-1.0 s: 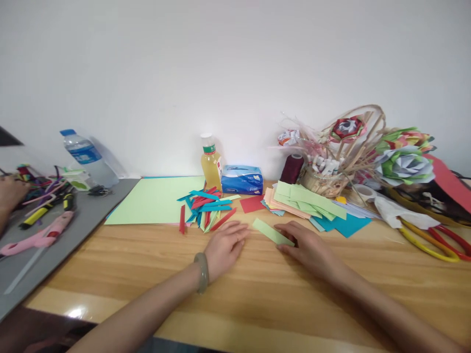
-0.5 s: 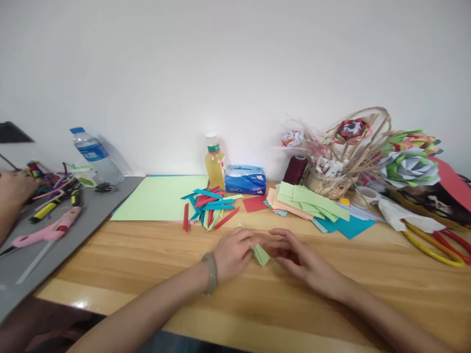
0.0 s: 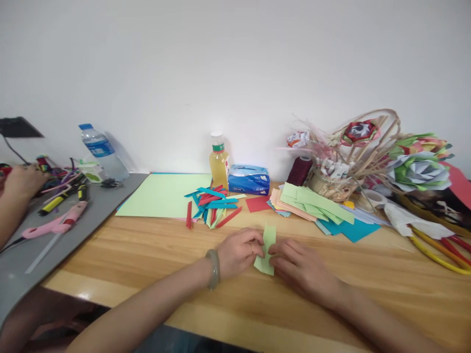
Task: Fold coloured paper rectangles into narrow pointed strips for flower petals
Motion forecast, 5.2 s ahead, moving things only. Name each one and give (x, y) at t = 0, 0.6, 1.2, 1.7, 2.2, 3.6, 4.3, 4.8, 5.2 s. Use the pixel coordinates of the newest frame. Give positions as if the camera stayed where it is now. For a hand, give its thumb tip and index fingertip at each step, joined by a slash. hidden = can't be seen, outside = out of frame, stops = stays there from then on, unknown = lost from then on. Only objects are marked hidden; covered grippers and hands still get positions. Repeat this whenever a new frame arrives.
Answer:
light green paper rectangle: (267, 251) (268, 251) (274, 241) (272, 240) (274, 240) (274, 241) (275, 240) (281, 246) (286, 259)
left hand: (255, 248)/(264, 258) (262, 255)/(260, 258) (260, 264)/(266, 260) (259, 266)/(266, 261) (258, 266)/(270, 259) (265, 264)/(267, 260) (262, 265)/(269, 261) (260, 255)/(265, 250) (259, 261)/(269, 256)
right hand: (277, 262)/(270, 266) (275, 257)/(272, 260) (280, 256)/(279, 262) (280, 251)/(281, 258) (279, 250)/(282, 258) (280, 251)/(282, 259) (282, 251)/(284, 252) (281, 269)/(269, 263) (287, 246)/(282, 246)

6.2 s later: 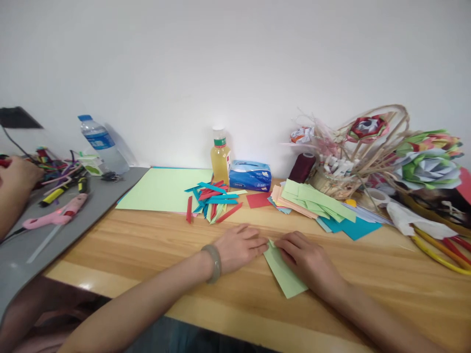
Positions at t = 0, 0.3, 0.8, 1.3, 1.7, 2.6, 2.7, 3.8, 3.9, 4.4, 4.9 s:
light green paper rectangle: (285, 270) (285, 269) (285, 256) (274, 242) (273, 230) stops
left hand: (257, 252)/(269, 246) (260, 251)/(268, 248) (264, 250)/(267, 248) (266, 250)/(265, 249) (263, 246)/(267, 242) (260, 250)/(261, 252) (257, 249)/(260, 253) (262, 250)/(262, 250) (261, 251)/(263, 250) (260, 253)/(266, 249) (262, 251)/(261, 251)
right hand: (283, 247)/(275, 249) (282, 243)/(277, 249) (280, 237)/(275, 241) (276, 250)/(272, 246) (277, 245)/(271, 246) stops

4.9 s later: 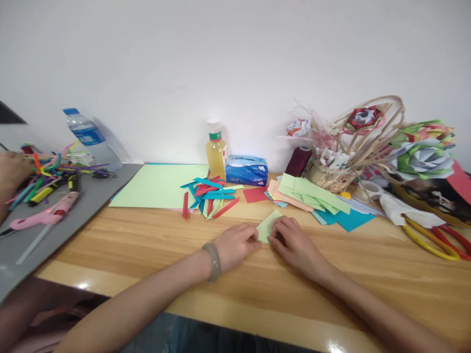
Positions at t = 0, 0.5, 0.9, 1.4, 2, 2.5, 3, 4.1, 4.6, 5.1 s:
light green paper rectangle: (269, 227) (270, 227) (275, 233) (277, 256) (277, 259) (277, 260) (277, 260) (277, 260) (275, 259) (273, 231)
left hand: (259, 245)/(258, 244) (259, 244)/(258, 243) (255, 239)/(258, 235) (259, 240)/(263, 237) (258, 243)/(264, 238) (257, 241)/(264, 238) (252, 243)/(264, 238) (256, 242)/(265, 239) (250, 242)/(265, 239) (257, 250)/(265, 249)
right hand: (271, 236)/(273, 241) (278, 236)/(276, 235) (283, 250)/(286, 256) (277, 231)/(277, 233) (276, 238)/(269, 237) (276, 240)/(269, 241) (277, 242)/(269, 242) (281, 240)/(265, 238) (298, 251)/(284, 249) (283, 241)/(274, 243)

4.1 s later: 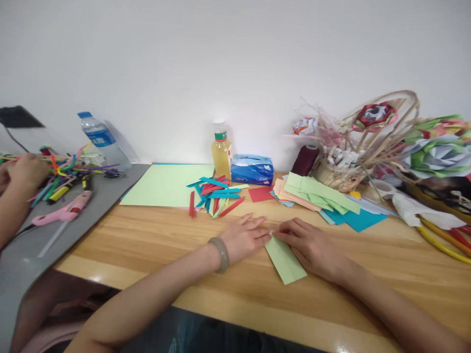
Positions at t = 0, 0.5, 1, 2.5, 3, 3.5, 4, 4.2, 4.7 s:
light green paper rectangle: (284, 260) (282, 258) (279, 231) (280, 232) (281, 232) (281, 232) (287, 250) (289, 263) (290, 265)
left hand: (262, 241)/(271, 238) (256, 241)/(271, 238) (264, 250)/(271, 248) (267, 253)/(268, 254) (276, 251)/(270, 250) (271, 254)/(272, 250) (266, 249)/(268, 245) (265, 250)/(271, 245) (266, 248)/(273, 245)
right hand: (288, 240)/(271, 237) (306, 250)/(291, 249) (289, 240)/(281, 242) (287, 243)/(288, 249) (287, 243)/(289, 249) (293, 243)/(293, 246) (292, 267)/(278, 270) (288, 249)/(282, 256) (287, 239)/(284, 244)

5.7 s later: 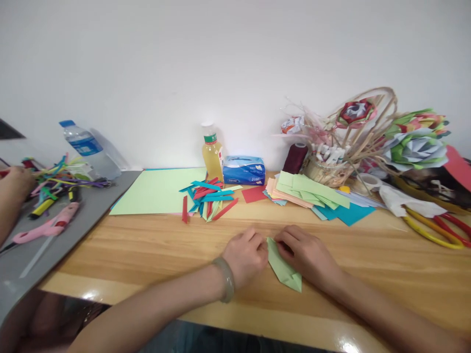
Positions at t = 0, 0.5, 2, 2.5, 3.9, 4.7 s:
left hand: (267, 249)/(263, 249) (265, 248)/(262, 255) (254, 254)/(268, 252) (260, 254)/(269, 251) (258, 253)/(269, 252) (259, 249)/(266, 250)
right hand: (282, 240)/(278, 246) (282, 240)/(279, 247) (288, 267)/(270, 261) (287, 261)/(270, 253) (282, 239)/(275, 234) (281, 248)/(273, 248)

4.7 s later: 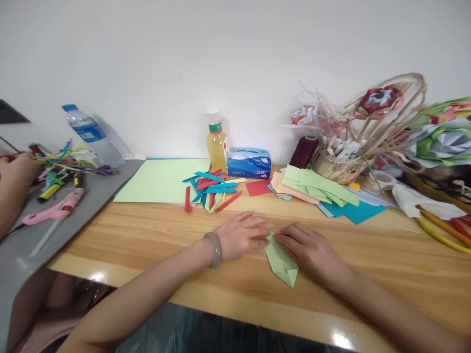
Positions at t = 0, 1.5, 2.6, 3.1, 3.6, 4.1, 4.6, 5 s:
light green paper rectangle: (281, 260) (281, 260) (275, 234) (273, 232) (272, 231) stops
left hand: (261, 242)/(268, 244) (274, 246)/(274, 234) (263, 239)/(259, 236) (265, 240)/(258, 239) (263, 241)/(258, 239) (261, 237)/(259, 238) (261, 234)/(259, 235) (259, 232)/(257, 235)
right hand: (284, 243)/(275, 242) (287, 244)/(269, 239) (293, 244)/(286, 239) (294, 241)/(285, 240) (291, 234)/(286, 240) (290, 234)/(286, 240) (288, 230)/(287, 237) (289, 231)/(290, 237)

